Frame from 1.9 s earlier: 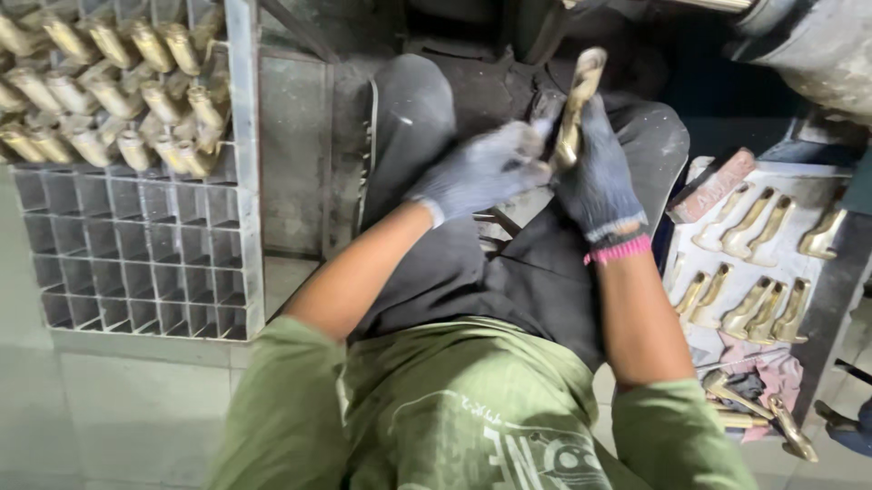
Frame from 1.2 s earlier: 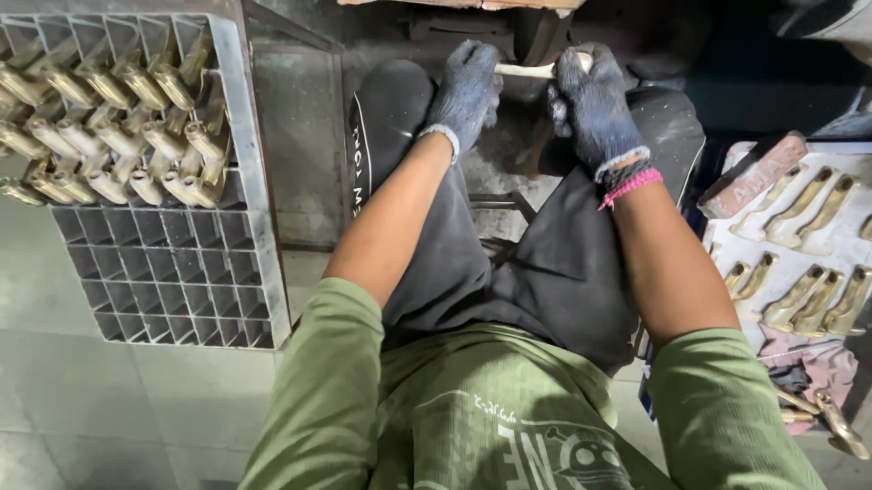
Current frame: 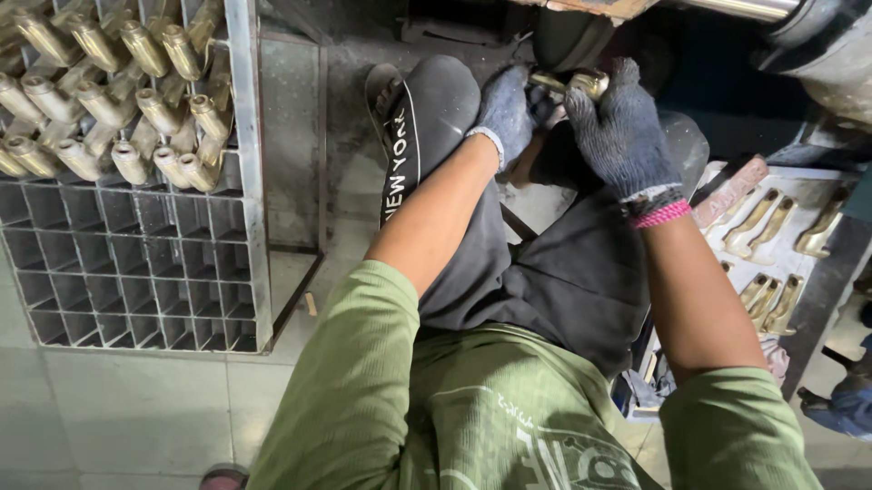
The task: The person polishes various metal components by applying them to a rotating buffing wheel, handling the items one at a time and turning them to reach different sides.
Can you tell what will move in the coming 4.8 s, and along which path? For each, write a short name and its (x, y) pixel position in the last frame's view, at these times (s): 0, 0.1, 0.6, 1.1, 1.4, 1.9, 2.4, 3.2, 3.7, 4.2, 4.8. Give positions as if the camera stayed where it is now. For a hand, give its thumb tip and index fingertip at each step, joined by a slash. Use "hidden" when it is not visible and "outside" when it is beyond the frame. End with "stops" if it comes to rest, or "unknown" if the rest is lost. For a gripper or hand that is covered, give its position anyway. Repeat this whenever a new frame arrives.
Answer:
brass lever handle: (565, 84) (567, 80) (591, 77) (607, 81) (569, 78) (581, 141) (532, 118) (575, 125) (557, 223) (554, 122) (543, 116)
left hand: (524, 67)/(535, 74) (523, 66)/(533, 71) (544, 66)/(559, 66) (552, 72)/(563, 69) (528, 71)/(543, 69) (559, 99)/(586, 79) (527, 81)/(540, 91) (552, 80)/(567, 79) (564, 195)/(595, 202) (550, 120)/(567, 111) (533, 73)/(542, 82)
right hand: (571, 89)/(610, 64) (575, 85)/(611, 64) (597, 80)/(607, 81) (603, 79)/(611, 83) (581, 81)/(594, 84) (563, 194)/(570, 162) (547, 127)/(527, 129) (573, 165)/(556, 154) (570, 218)/(543, 217) (521, 169)/(527, 151) (541, 150)/(543, 147)

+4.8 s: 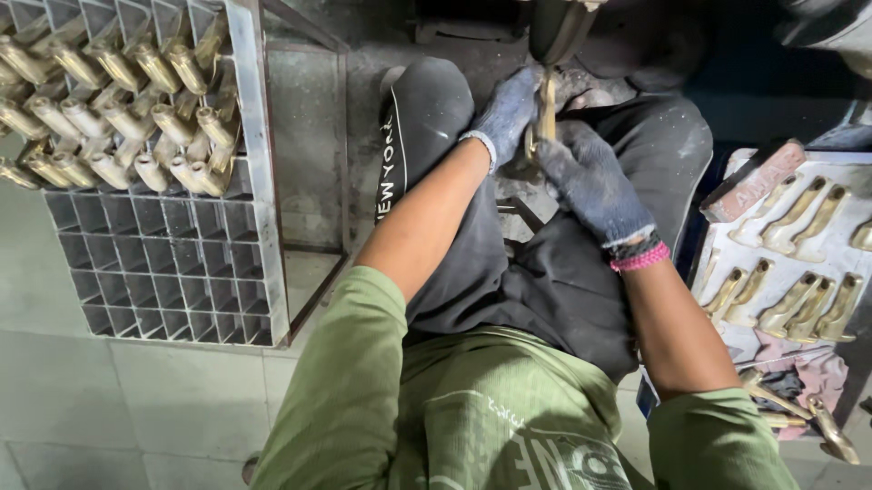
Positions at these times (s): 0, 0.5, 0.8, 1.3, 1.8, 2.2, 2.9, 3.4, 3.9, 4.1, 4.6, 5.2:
brass lever handle: (545, 116) (545, 103) (545, 100) (543, 90) (539, 105) (523, 90) (611, 174) (572, 93) (549, 86) (552, 83) (535, 112) (541, 88)
left hand: (537, 73)/(547, 82) (530, 58)/(553, 67) (524, 57)/(551, 68) (519, 69)/(541, 82) (487, 92)/(492, 61) (480, 89)/(477, 69) (539, 156)/(537, 140) (527, 52)/(531, 75) (511, 41)/(517, 83) (515, 30)/(516, 73) (528, 110)/(520, 142) (545, 76)/(544, 97)
right hand: (538, 150)/(542, 147) (530, 111)/(564, 100) (530, 103)/(561, 103) (537, 92)/(552, 93) (637, 79)/(587, 86) (589, 43)/(554, 69) (609, 169)/(599, 152) (591, 92)/(598, 93) (593, 60)/(593, 74) (594, 57)/(590, 65) (573, 74)/(565, 82) (571, 59)/(567, 66)

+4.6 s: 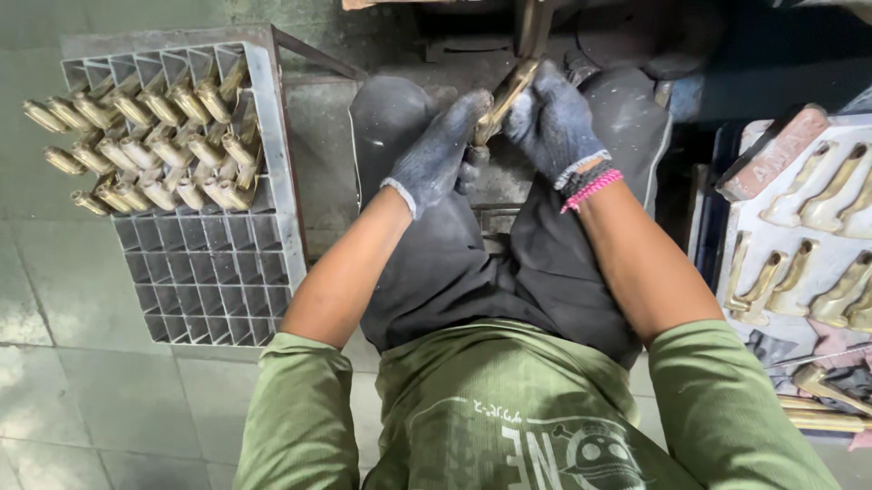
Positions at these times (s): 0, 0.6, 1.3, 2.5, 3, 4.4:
brass lever handle: (504, 102) (518, 79) (514, 96) (542, 198) (351, 235) hidden
reddish polishing compound bar: (773, 152) (773, 152) (773, 152) (840, 138) (524, 150) (839, 201)
left hand: (489, 100)/(490, 132) (511, 67)/(519, 88) (502, 68)/(517, 86) (514, 283)/(507, 217) (353, 298)/(365, 257) (227, 229)/(225, 208)
right hand: (541, 60)/(534, 70) (547, 48)/(543, 55) (526, 59)/(512, 56) (774, 137)/(837, 128) (527, 141)/(525, 142) (796, 204)/(826, 206)

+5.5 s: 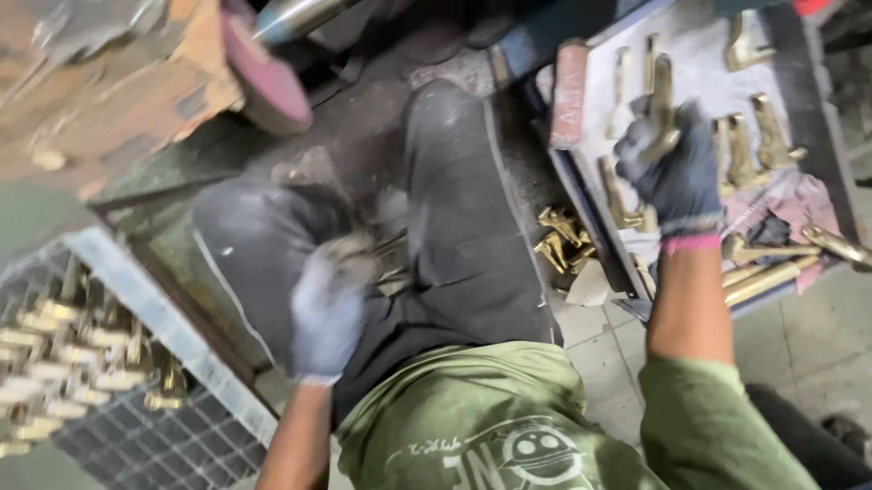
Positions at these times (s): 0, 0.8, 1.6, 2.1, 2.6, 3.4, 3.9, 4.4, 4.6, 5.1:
brass lever handle: (662, 116) (331, 141) (339, 140) (333, 197) (338, 162) (352, 150) (315, 141) (341, 153) (320, 151) (350, 153)
left hand: (354, 266)/(353, 244) (288, 103)/(286, 94) (315, 112)/(335, 114) (295, 186)/(301, 176) (309, 148)/(314, 146) (326, 136)/(329, 137) (290, 145)/(304, 145) (304, 140)/(312, 140) (291, 150)/(306, 153) (313, 142)/(332, 149)
right hand: (679, 107)/(645, 103) (320, 160)/(318, 156) (319, 158)/(326, 170) (318, 220)/(302, 180) (326, 186)/(306, 159) (332, 177)/(334, 179) (318, 164)/(318, 133) (331, 164)/(334, 170) (322, 169)/(315, 151) (350, 180)/(345, 177)

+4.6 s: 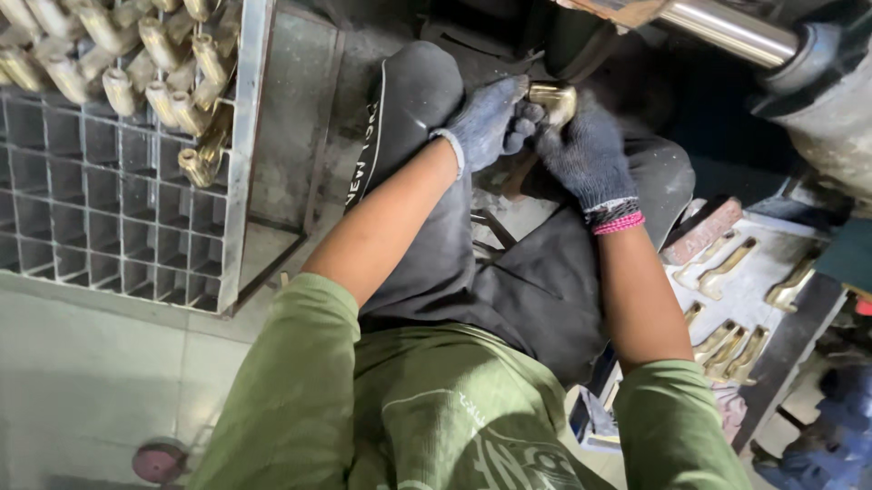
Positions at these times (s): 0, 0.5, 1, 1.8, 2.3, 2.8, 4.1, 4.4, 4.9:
brass lever handle: (553, 105) (553, 124) (574, 155) (550, 103) (559, 105) (559, 111) hidden (567, 141) (591, 101)
left hand: (523, 78)/(532, 93) (524, 85)/(533, 105) (546, 98)/(572, 107) (543, 88)/(562, 97) (554, 90)/(573, 96) (545, 92)/(557, 106) (527, 60)/(537, 83) (520, 97)/(521, 98) (576, 130)/(577, 117)
right hand: (548, 120)/(557, 102) (540, 145)/(535, 139) (582, 193)/(567, 187) (545, 109)/(568, 104) (563, 103)/(560, 131) (574, 111)/(575, 139) (589, 92)/(587, 120) (608, 145)/(591, 166) (635, 80)/(630, 74)

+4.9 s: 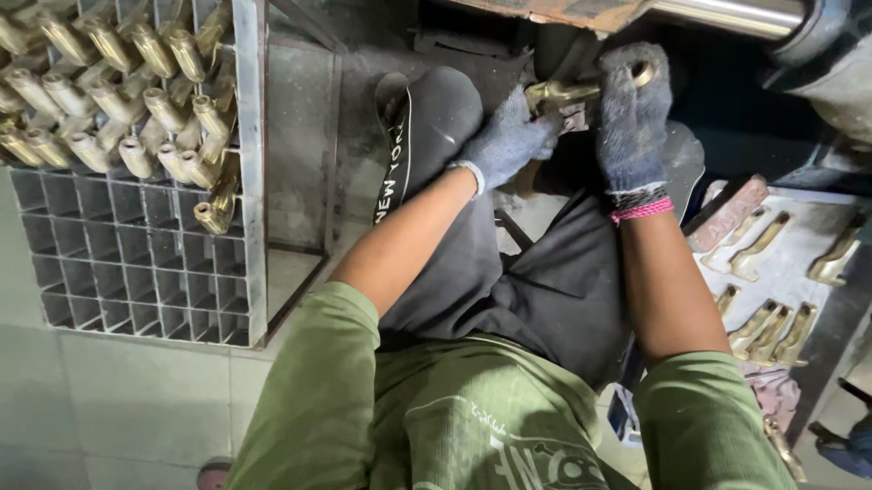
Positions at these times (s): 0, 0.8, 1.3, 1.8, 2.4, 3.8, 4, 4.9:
brass lever handle: (579, 90) (582, 91) (575, 174) (573, 92) (590, 108) (597, 97) (599, 105) (574, 149)
left hand: (566, 120)/(566, 106) (570, 103)/(569, 110) (544, 102)/(549, 100) (533, 65)/(531, 75) (541, 59)/(544, 64) (554, 80)/(577, 79) (561, 88)/(575, 83) (565, 98)/(580, 101)
right hand: (621, 64)/(616, 59) (631, 43)/(610, 77) (633, 142)/(587, 153) (598, 89)/(599, 87) (608, 134)/(629, 118) (603, 102)/(616, 104) (606, 104)/(615, 103) (612, 157)/(564, 158)

